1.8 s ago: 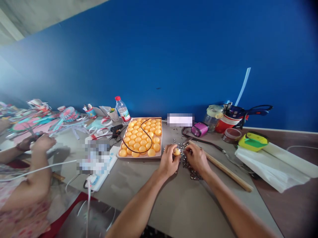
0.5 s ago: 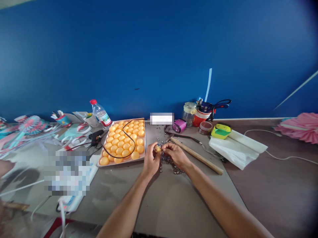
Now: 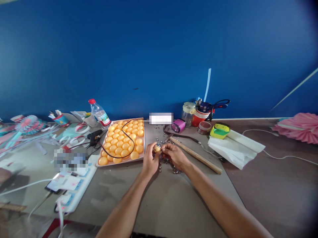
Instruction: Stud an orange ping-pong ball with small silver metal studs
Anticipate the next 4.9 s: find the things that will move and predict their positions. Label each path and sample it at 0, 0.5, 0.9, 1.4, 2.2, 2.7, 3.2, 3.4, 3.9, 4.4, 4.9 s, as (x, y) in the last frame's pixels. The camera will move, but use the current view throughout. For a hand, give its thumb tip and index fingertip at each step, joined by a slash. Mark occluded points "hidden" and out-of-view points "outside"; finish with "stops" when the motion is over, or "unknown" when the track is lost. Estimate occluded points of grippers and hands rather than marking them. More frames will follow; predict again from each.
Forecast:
right hand: (161, 150)/(163, 150) (161, 151)/(163, 151) (165, 147)/(165, 147) (168, 149)/(167, 151) (167, 150)/(166, 152) (166, 144)/(168, 146) (162, 148)/(163, 149) stops

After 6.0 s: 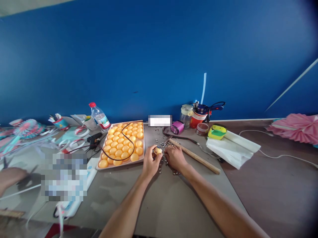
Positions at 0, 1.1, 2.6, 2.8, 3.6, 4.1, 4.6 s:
orange ping-pong ball with silver studs: (158, 151) (159, 152) (161, 154) (162, 154) (164, 160) (163, 154) (155, 152)
left hand: (160, 153)/(157, 146) (161, 154)/(159, 147) (163, 156)/(161, 149) (164, 157)/(162, 148) (160, 161)/(162, 152) (165, 159)/(163, 150) (156, 154)/(154, 147)
right hand: (166, 153)/(166, 155) (168, 148)/(166, 148) (168, 160)/(167, 161) (171, 158)/(168, 158) (177, 160)/(172, 159) (174, 162)/(169, 160) (172, 163)/(168, 162)

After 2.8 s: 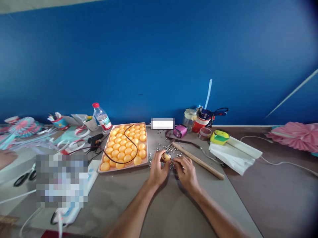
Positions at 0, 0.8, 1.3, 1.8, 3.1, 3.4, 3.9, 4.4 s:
orange ping-pong ball with silver studs: (166, 157) (168, 163) (167, 157) (159, 156) (162, 153) (161, 153) (160, 152) (162, 154)
left hand: (169, 160)/(166, 151) (164, 165)/(166, 156) (170, 163)/(168, 154) (162, 158)/(158, 150) (161, 153)/(158, 148) (161, 153)/(160, 148) (160, 152)/(161, 148) (162, 153)/(162, 149)
right hand: (175, 162)/(173, 162) (181, 165)/(177, 163) (179, 166)/(174, 164) (177, 167)/(172, 166) (166, 154)/(165, 154) (166, 154)/(166, 156) stops

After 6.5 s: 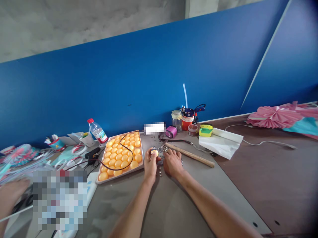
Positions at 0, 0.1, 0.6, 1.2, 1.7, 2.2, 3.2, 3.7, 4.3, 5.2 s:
right hand: (166, 160)/(164, 157) (166, 160)/(165, 159) (163, 158)/(164, 157) (163, 160)/(164, 159) (165, 159)/(164, 161) (164, 154)/(162, 156) (160, 155)/(162, 156) (160, 154)/(162, 156) (161, 154)/(164, 156) (164, 158)/(166, 160)

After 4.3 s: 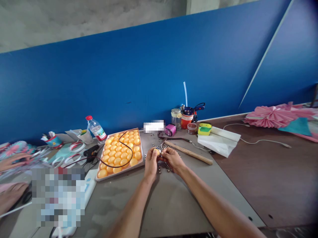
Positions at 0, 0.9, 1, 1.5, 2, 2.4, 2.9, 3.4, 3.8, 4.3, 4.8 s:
orange ping-pong ball with silver studs: (157, 152) (153, 150) (153, 150) (153, 150) (154, 150) (153, 150) (152, 151) (153, 152) (153, 152) (148, 164) (148, 173)
left hand: (157, 150)/(158, 150) (151, 148)/(152, 151) (151, 148)/(152, 150) (151, 147)/(152, 150) (151, 148)/(153, 151) (152, 148)/(153, 151) (151, 148)/(152, 151) (151, 150)/(152, 151) (153, 151)/(154, 150) (146, 163)/(147, 164) (146, 170)/(147, 171)
right hand: (160, 152)/(164, 154) (163, 156)/(165, 158) (161, 159)/(164, 158) (164, 154)/(164, 157) (164, 159)/(164, 160) (165, 156)/(163, 158) (163, 153)/(160, 155) (163, 155)/(157, 154) (162, 157)/(156, 157) (159, 161)/(153, 162) (159, 172)/(156, 170)

